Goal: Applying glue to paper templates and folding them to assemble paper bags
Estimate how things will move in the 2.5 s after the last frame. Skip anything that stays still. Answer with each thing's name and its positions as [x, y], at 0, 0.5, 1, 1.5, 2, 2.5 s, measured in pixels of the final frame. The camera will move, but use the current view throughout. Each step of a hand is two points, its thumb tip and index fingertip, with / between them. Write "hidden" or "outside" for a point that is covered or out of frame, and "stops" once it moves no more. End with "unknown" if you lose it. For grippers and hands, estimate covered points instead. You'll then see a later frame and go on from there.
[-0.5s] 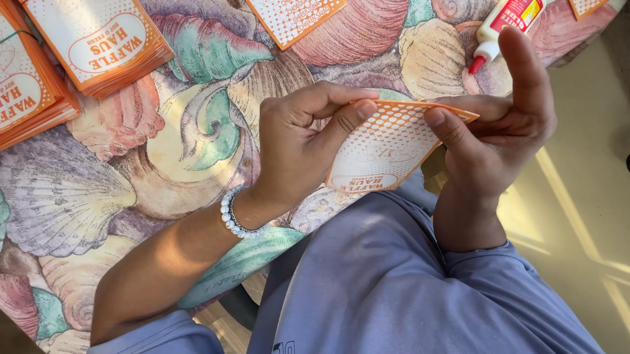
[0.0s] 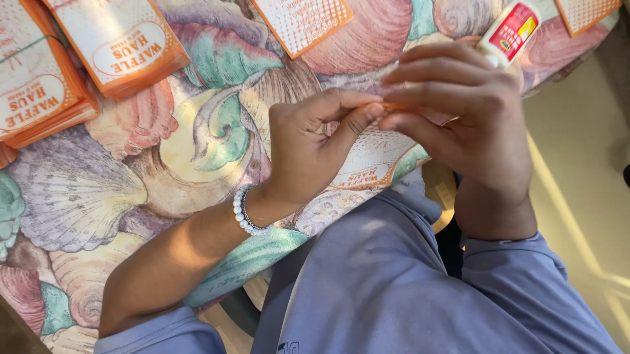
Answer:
orange and white Waffle Haus paper bag: [379, 149] [375, 103] [391, 114] [388, 102] [392, 108] [394, 110]
left hand: [377, 106]/[378, 97] [324, 70]/[333, 63] [355, 78]/[354, 89] [343, 72]/[344, 78] [339, 67]/[340, 68] [342, 67]/[341, 73]
right hand: [381, 120]/[387, 91] [389, 146]/[416, 69] [431, 131]/[482, 44] [444, 89]/[505, 38] [460, 82]/[520, 41] [460, 80]/[494, 54]

